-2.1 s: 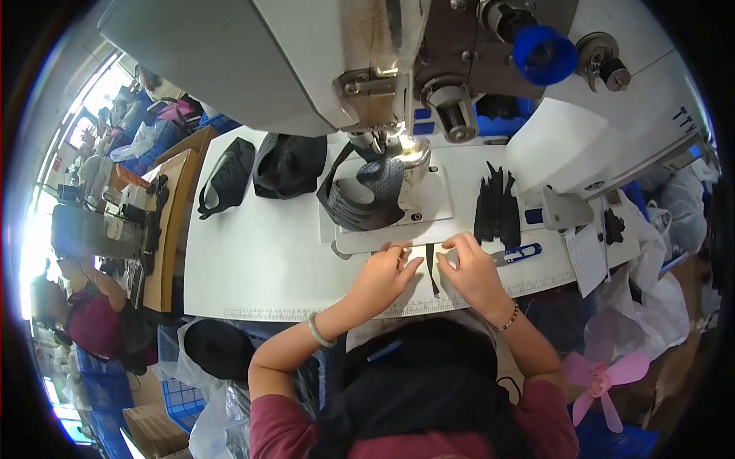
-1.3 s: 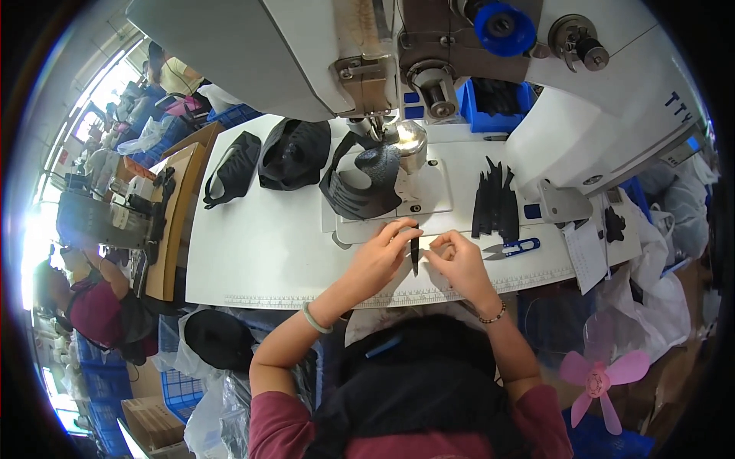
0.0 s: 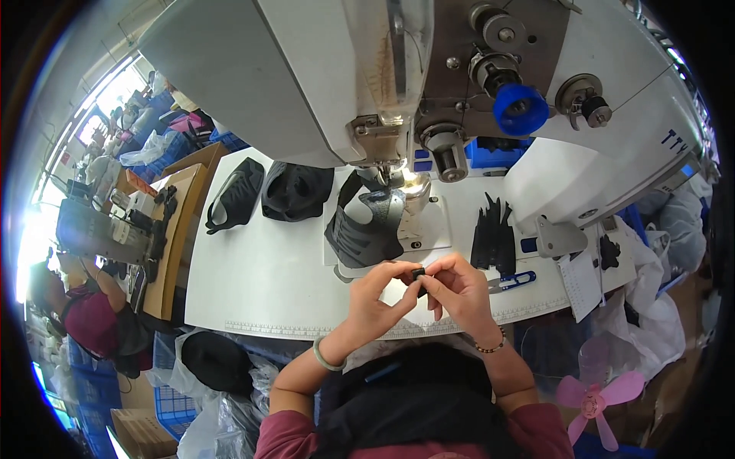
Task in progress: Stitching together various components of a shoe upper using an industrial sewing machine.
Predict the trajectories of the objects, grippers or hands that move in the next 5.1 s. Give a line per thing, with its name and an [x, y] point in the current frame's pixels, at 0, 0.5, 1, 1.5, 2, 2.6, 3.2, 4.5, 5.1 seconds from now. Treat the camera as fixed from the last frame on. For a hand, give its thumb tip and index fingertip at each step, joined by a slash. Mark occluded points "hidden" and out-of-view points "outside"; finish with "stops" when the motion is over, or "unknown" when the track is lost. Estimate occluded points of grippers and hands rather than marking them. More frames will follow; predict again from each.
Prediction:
black shoe upper: [365, 226] [365, 226] [365, 226] [365, 226] [375, 226] [375, 220] [372, 223] [369, 232] [296, 282]
black fabric strip: [419, 279] [418, 282] [410, 282] [381, 250] [377, 199] [379, 198] [385, 196] hidden hidden
left hand: [415, 284]/[417, 268] [410, 281]/[412, 273] [404, 283]/[400, 281] [377, 247]/[375, 241] [367, 199]/[368, 205] [369, 198]/[372, 204] [378, 193]/[380, 203] [371, 176]/[375, 184] [298, 290]/[303, 255]
right hand: [425, 279]/[426, 273] [423, 281]/[429, 277] [421, 293]/[420, 267] [409, 269]/[420, 241] [402, 224]/[421, 232] [409, 236]/[394, 203] [410, 237]/[393, 201] [406, 216]/[417, 209] [344, 284]/[333, 268]

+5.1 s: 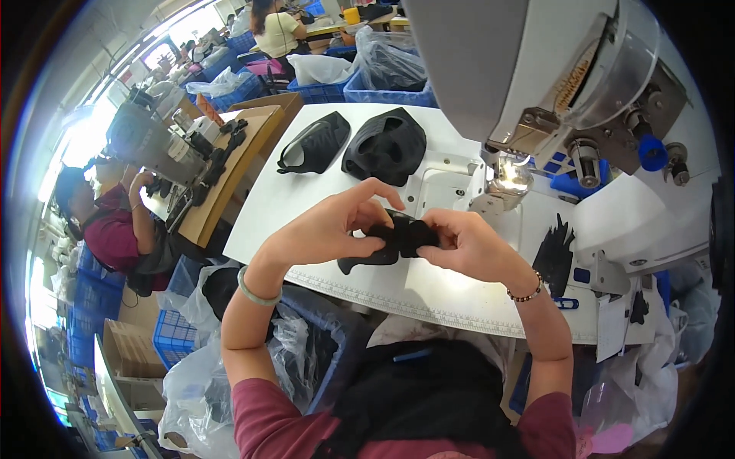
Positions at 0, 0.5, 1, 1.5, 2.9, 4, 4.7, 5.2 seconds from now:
black shoe upper: [390, 239] [396, 239] [380, 240] [311, 202] [318, 137] stops
black shoe upper: [385, 146] [385, 146] [385, 146] [385, 146] [389, 199] [471, 202] [462, 185] [452, 204]
left hand: [384, 248]/[399, 215] [390, 235]/[394, 205] [377, 269]/[373, 268] [302, 240]/[301, 239] [354, 191]/[388, 178] [473, 164]/[474, 169] [458, 216]/[466, 208] [511, 259]/[510, 264]
right hand: [426, 256]/[418, 238] [426, 279]/[413, 273] [393, 305]/[386, 276] [418, 300]/[405, 292] [417, 265]/[406, 239] [486, 216]/[479, 215] [533, 264]/[546, 264] [508, 276]/[517, 275]

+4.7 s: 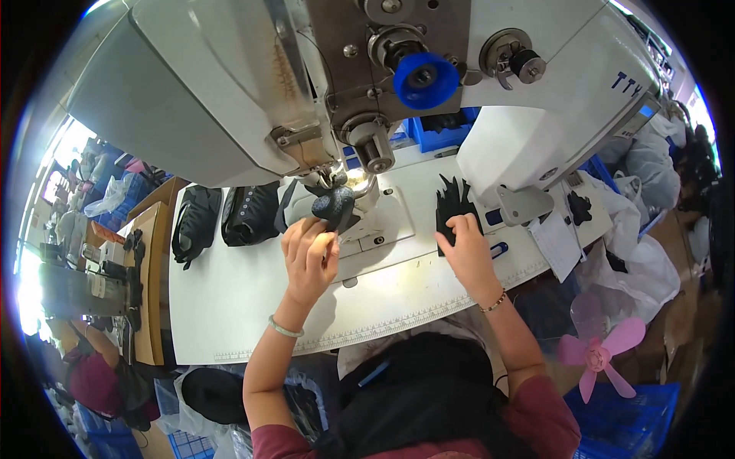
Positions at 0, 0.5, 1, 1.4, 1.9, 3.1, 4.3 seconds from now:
black shoe upper: [322, 207] [322, 229] [322, 229] [322, 229] [322, 229] [322, 229] [336, 238]
black fabric strip: hidden [407, 235] [405, 240] [407, 237] [411, 261] [396, 267] [329, 197]
black fabric strip: hidden hidden hidden hidden [417, 243] [399, 240] [399, 240]
left hand: [332, 237]/[331, 229] [410, 244]/[414, 247] [405, 245]/[409, 249] [407, 243]/[411, 247] [395, 249]/[395, 231] [383, 268]/[380, 266] [323, 198]/[324, 211]
right hand: [440, 234]/[452, 226] [418, 260]/[425, 255] [414, 248]/[417, 248] [415, 247]/[420, 246] [426, 251]/[424, 250] [413, 271]/[405, 252] [357, 226]/[372, 223]

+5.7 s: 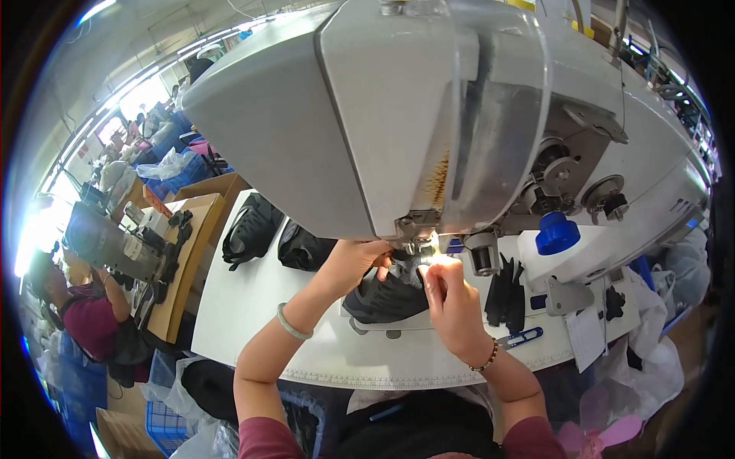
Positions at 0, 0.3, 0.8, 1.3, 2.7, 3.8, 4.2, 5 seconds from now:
black shoe upper: [387, 291] [389, 293] [368, 301] [323, 333] [272, 297] [250, 228] stops
black shoe upper: [305, 247] [305, 247] [305, 247] [305, 247] [305, 247] [305, 236] [311, 233] [308, 229]
left hand: [394, 241]/[396, 243] [394, 238]/[396, 242] [359, 307]/[353, 303] [320, 335]/[329, 292] [261, 333]/[264, 328] [331, 233]/[313, 226] [338, 244]/[315, 234] [328, 231]/[319, 225]
right hand: [421, 277]/[432, 265] [422, 282]/[436, 270] [386, 339]/[396, 322] [353, 331]/[351, 316] [342, 407]/[318, 398] [359, 354]/[349, 352] stops

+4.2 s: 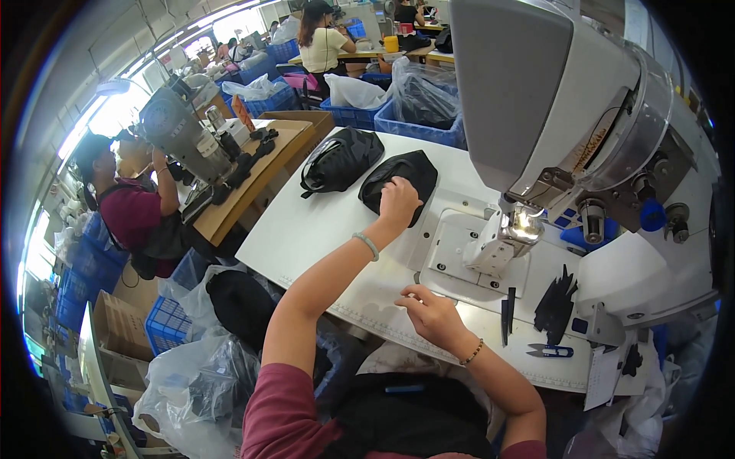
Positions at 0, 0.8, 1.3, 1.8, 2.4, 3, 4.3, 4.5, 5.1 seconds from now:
black shoe upper: [399, 184] [397, 178] [385, 156] [414, 258] [499, 241] [496, 243] [476, 237] stops
black fabric strip: [511, 311] [511, 311] [511, 311] [511, 311] hidden hidden [492, 308] [487, 309] [494, 318]
left hand: [416, 204]/[398, 187] [413, 188]/[407, 179] [379, 161]/[370, 165] [394, 245]/[415, 259] [488, 201]/[484, 211] [484, 210]/[489, 218] [487, 320]/[485, 315] [487, 298]/[483, 304] [490, 316]/[501, 306]
right hand: [410, 308]/[402, 303] [413, 308]/[405, 302] [416, 298]/[409, 288] [436, 293]/[428, 289] [503, 244]/[497, 249] [501, 249]/[497, 251] [502, 323]/[510, 320] [501, 319]/[503, 311] [500, 320]/[504, 315]

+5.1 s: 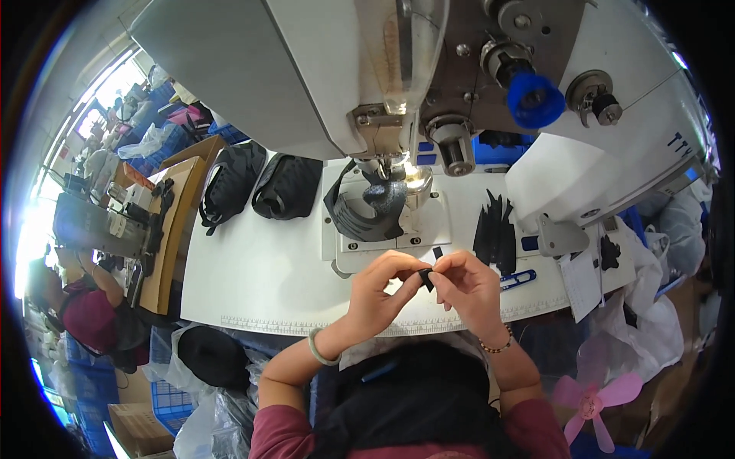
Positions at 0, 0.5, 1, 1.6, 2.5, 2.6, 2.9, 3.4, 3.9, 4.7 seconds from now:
black shoe upper: [367, 207] [367, 207] [367, 207] [367, 207] [378, 219] [380, 217] [381, 215] [378, 219] [371, 220] [336, 246]
black fabric strip: [426, 278] [420, 270] [410, 266] [383, 242] [376, 189] [378, 189] [380, 189] [383, 188] hidden hidden
left hand: [419, 279]/[425, 265] [414, 270]/[419, 259] [408, 267]/[406, 260] [376, 244]/[374, 240] [370, 190]/[373, 195] [370, 190]/[373, 195] [371, 189]/[373, 191] [373, 189]/[374, 192] [368, 172]/[369, 171] [319, 273]/[323, 253]
right hand: [430, 280]/[432, 273] [426, 266]/[432, 261] [425, 265]/[423, 260] [414, 255]/[427, 232] [395, 223]/[399, 194] [395, 221]/[398, 193] [395, 222]/[397, 192] [397, 223]/[394, 196] [396, 212]/[408, 200] [358, 267]/[354, 229]

